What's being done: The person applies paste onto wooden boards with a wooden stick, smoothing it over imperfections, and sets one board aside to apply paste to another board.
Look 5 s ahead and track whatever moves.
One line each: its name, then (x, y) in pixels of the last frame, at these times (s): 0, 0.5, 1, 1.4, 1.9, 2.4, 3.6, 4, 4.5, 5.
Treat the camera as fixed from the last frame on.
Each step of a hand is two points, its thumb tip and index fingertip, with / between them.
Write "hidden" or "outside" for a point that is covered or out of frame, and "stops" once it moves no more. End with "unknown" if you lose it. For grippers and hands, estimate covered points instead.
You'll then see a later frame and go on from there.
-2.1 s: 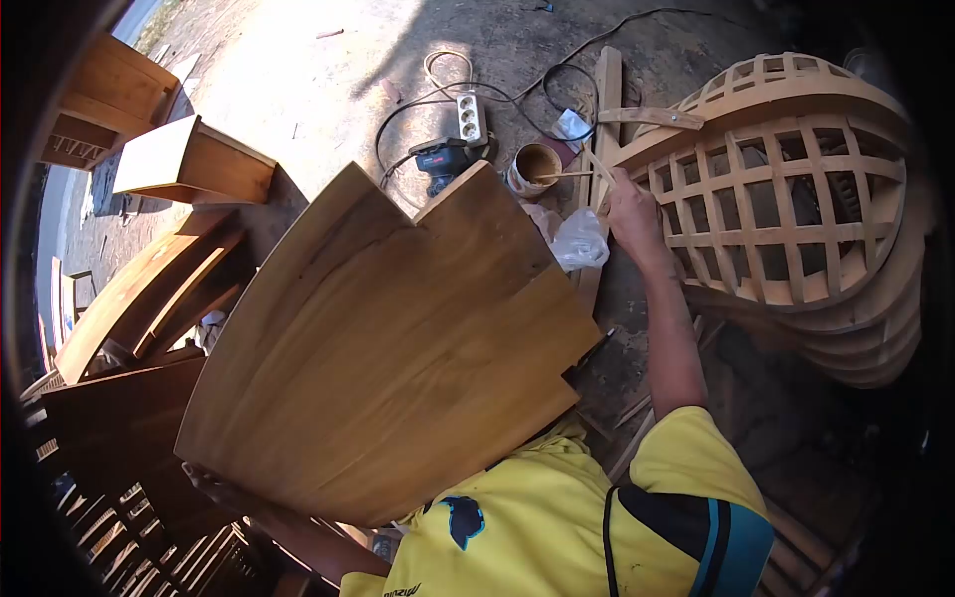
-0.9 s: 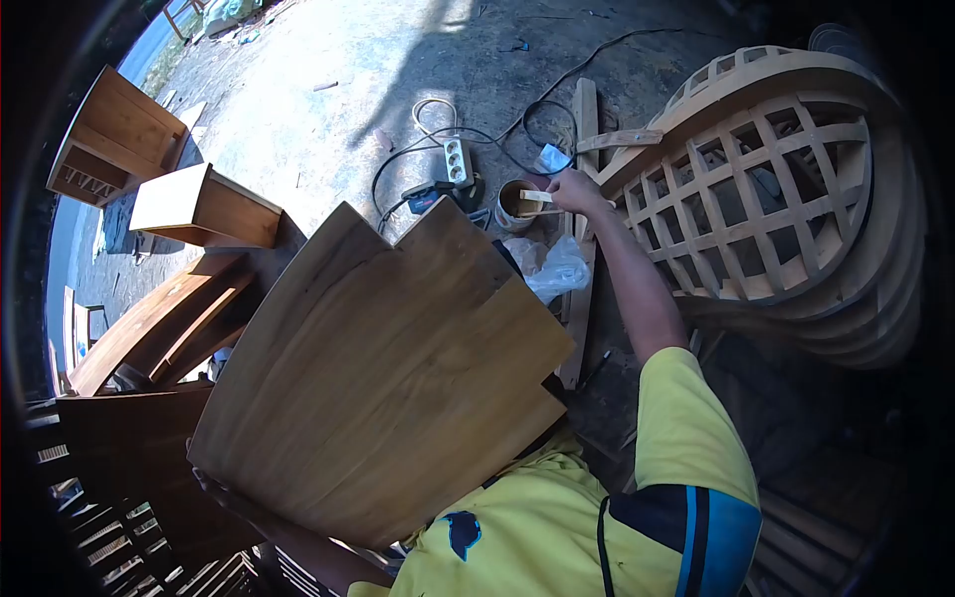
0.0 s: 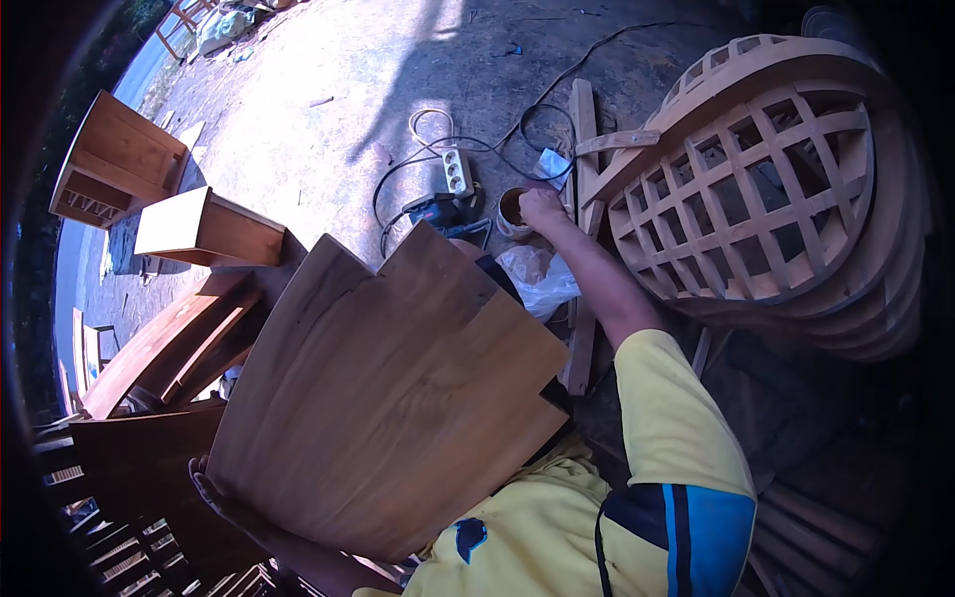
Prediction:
flat wooden applicator stick: (554, 205) (547, 203) (557, 323) (536, 344) (529, 346) (508, 355) (506, 350) (506, 377) (519, 369) (646, 336)
left hand: (197, 488)/(193, 463) (195, 477)/(191, 456) (220, 431)/(206, 408) (228, 424)/(221, 408) (232, 425)/(224, 410) (233, 423)/(225, 410) (233, 423)/(226, 407) (235, 421)/(226, 408) (235, 419)/(226, 406) (236, 412)/(227, 396)
right hand: (524, 210)/(529, 206) (560, 203)/(556, 198) (584, 344)/(571, 309) (555, 368)/(536, 334) (554, 370)/(533, 336) (529, 389)/(516, 352) (535, 387)/(515, 350) (526, 403)/(509, 363) (538, 393)/(518, 357) (615, 337)/(612, 319)

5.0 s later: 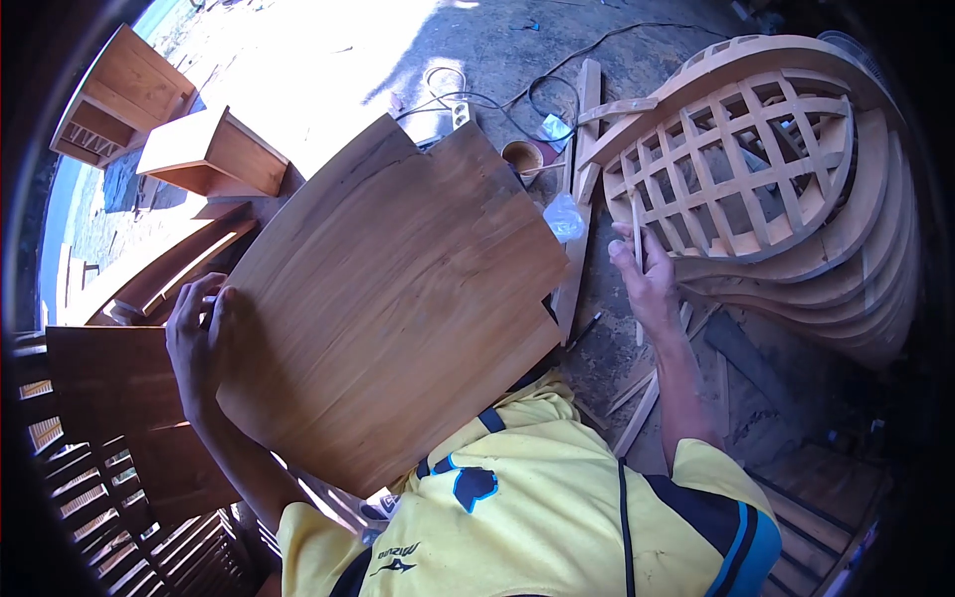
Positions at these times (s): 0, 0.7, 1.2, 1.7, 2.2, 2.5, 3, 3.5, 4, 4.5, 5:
notched wooden board: (391, 301) (290, 161) (337, 227) (329, 296) (349, 299) (343, 297) (344, 301) (349, 302) stops
flat wooden applicator stick: (637, 254) (595, 167) (390, 17) (295, 143) (231, 346) (241, 337) (239, 340) (233, 342) (229, 359) (249, 343) (278, 330)
left hand: (228, 287)/(221, 275) (98, 243)/(131, 234) (376, 379)/(377, 343) (441, 387)/(439, 359) (439, 395)/(438, 358) (439, 391)/(438, 356) (437, 394)/(442, 356) (441, 394)/(445, 359) stops
right hand: (609, 248)/(606, 238) (594, 77)/(561, 55) (363, 42)/(424, 52) (285, 157)/(287, 131) (257, 339)/(223, 339) (261, 328)/(237, 336) (248, 338)/(238, 337) (249, 333)/(230, 333) (254, 343)/(226, 346) (277, 328)/(251, 328) (312, 316)/(277, 318)

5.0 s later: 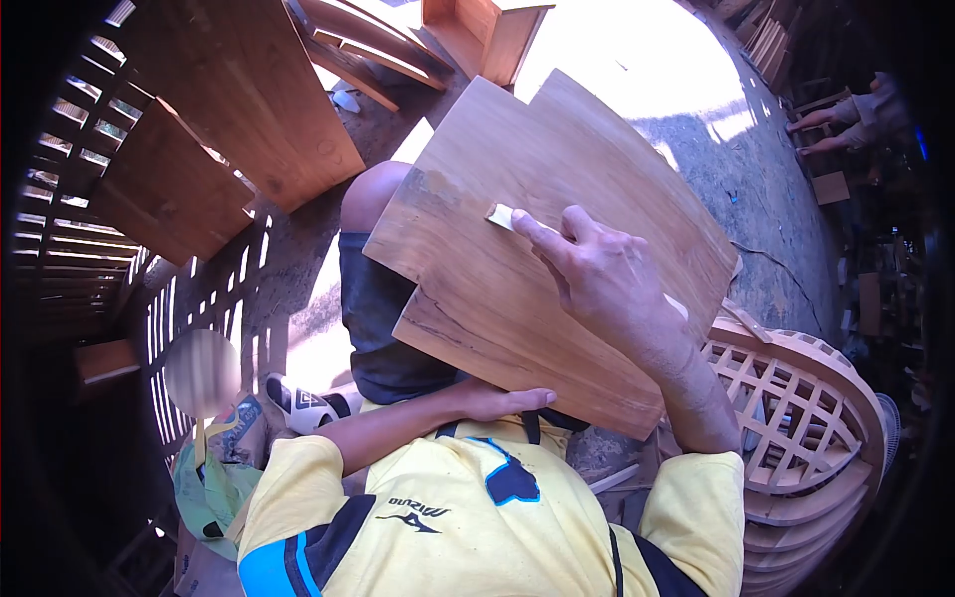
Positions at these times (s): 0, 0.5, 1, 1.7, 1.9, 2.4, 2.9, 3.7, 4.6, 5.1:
notched wooden board: (534, 261) (536, 256) (532, 244) (548, 254) (532, 252) (539, 255) (546, 252) (535, 245) (513, 199) (519, 192)
flat wooden applicator stick: (512, 222) (533, 256) (453, 301) (705, 320) (684, 296) (680, 292) (676, 288) (680, 264) (653, 186) (665, 215)
left hand: (549, 400)/(548, 370) (548, 392)/(554, 364) (548, 399)/(554, 366) (463, 391)/(466, 358) (449, 392)/(449, 359) (459, 392)/(457, 365) (468, 385)/(466, 361) (534, 406)/(534, 380) (509, 368)/(503, 330) (505, 371)/(497, 332)
right hand: (560, 253)/(527, 216) (554, 277)/(528, 246) (505, 325)/(476, 291) (709, 333)/(712, 317) (686, 308)/(686, 299) (667, 275)/(664, 275) (686, 297)/(681, 298) (703, 289)/(697, 253) (659, 224)/(660, 199) (669, 248)/(658, 212)

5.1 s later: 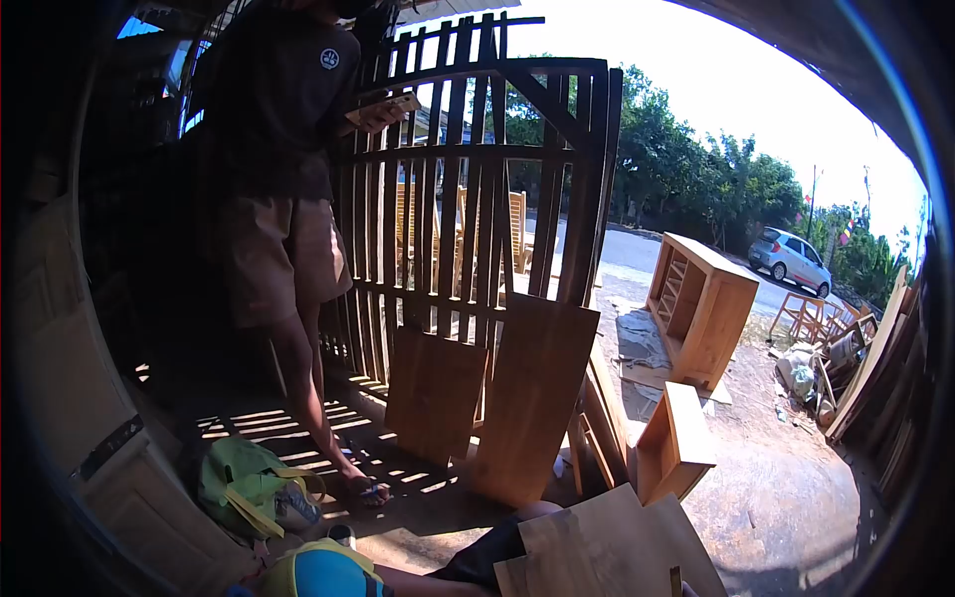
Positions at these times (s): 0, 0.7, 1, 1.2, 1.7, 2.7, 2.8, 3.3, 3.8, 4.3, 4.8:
notched wooden board: (612, 555) (617, 590) outside (612, 596) (607, 593) (611, 593) (609, 594) (609, 594) (612, 596) stops
flat wooden applicator stick: (676, 581) (636, 587) (616, 582) (603, 573) (600, 555) (610, 583) (608, 567) (606, 585) outside (589, 596) (572, 582)
right hand: outside/(673, 579) outside/(644, 584) outside/(626, 581) (607, 596)/(611, 572) (610, 579)/(606, 552) outside/(612, 578) (612, 593)/(612, 568) outside/(615, 585) outside/(610, 591) outside/(603, 587) (560, 593)/(586, 576)

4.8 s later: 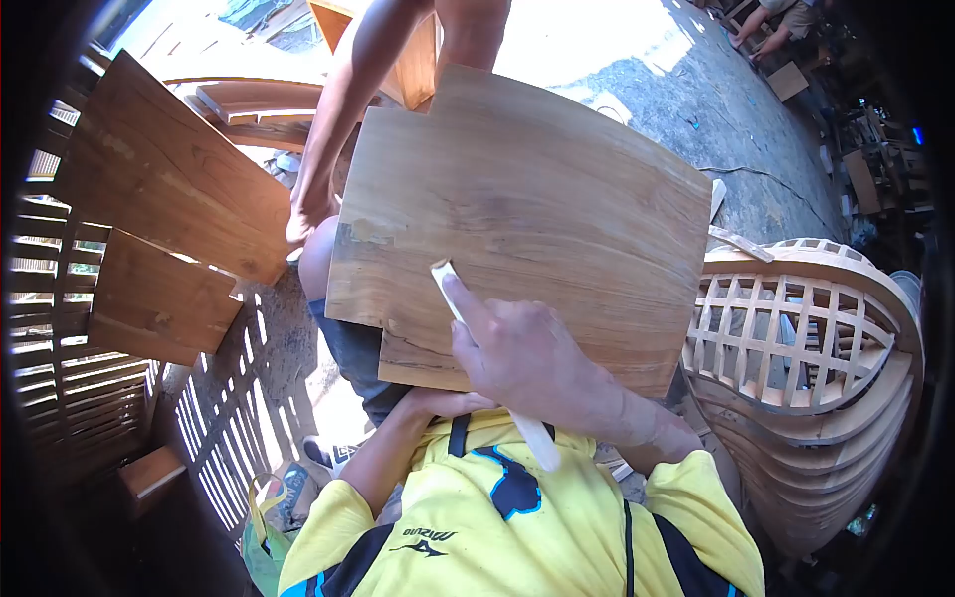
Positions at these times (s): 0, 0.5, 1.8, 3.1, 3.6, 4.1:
notched wooden board: (515, 239) (529, 245) (534, 249) (538, 253) stops
flat wooden applicator stick: (460, 303) (508, 294) (552, 329) (570, 295) (728, 311) (722, 288)
left hand: (504, 400)/(507, 366) (508, 400)/(509, 354) (509, 396)/(506, 348) (501, 397)/(498, 357) (487, 399)/(488, 356) (348, 151)/(343, 104)
right hand: (469, 333)/(463, 276) (507, 329)/(513, 274) (544, 345)/(547, 292) (575, 338)/(582, 292) (712, 320)/(720, 302) (708, 270)/(692, 291)

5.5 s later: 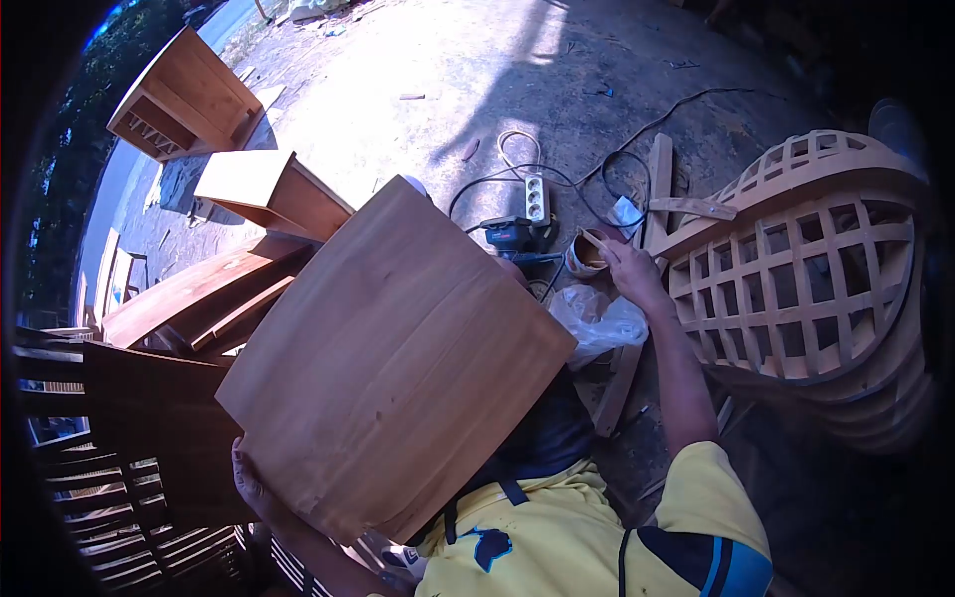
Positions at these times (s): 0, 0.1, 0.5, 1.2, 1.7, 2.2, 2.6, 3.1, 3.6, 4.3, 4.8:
notched wooden board: (391, 366) (394, 370) (373, 383) (376, 384) (383, 377) (386, 376) (382, 387) (373, 407) (375, 400) (383, 391) (374, 400)
flat wooden applicator stick: (600, 245) (608, 253) (604, 240) (589, 254) (619, 251) (608, 255) (625, 283) (434, 435) (410, 418) (431, 393) (413, 401)
left hand: (234, 452)/(250, 434) (235, 452)/(254, 435) (233, 472)/(249, 451) (228, 470)/(245, 451) (232, 470)/(237, 448) (231, 471)/(238, 449) (233, 461)/(241, 441) stops
right hand: (606, 251)/(608, 245) (616, 260)/(614, 250) (620, 247)/(618, 247) (599, 248)/(600, 245) (627, 252)/(619, 248) (617, 252)/(612, 249) (620, 280)/(613, 266) (450, 451)/(423, 423) (442, 437)/(411, 410) (465, 414)/(434, 387) (465, 416)/(418, 396)

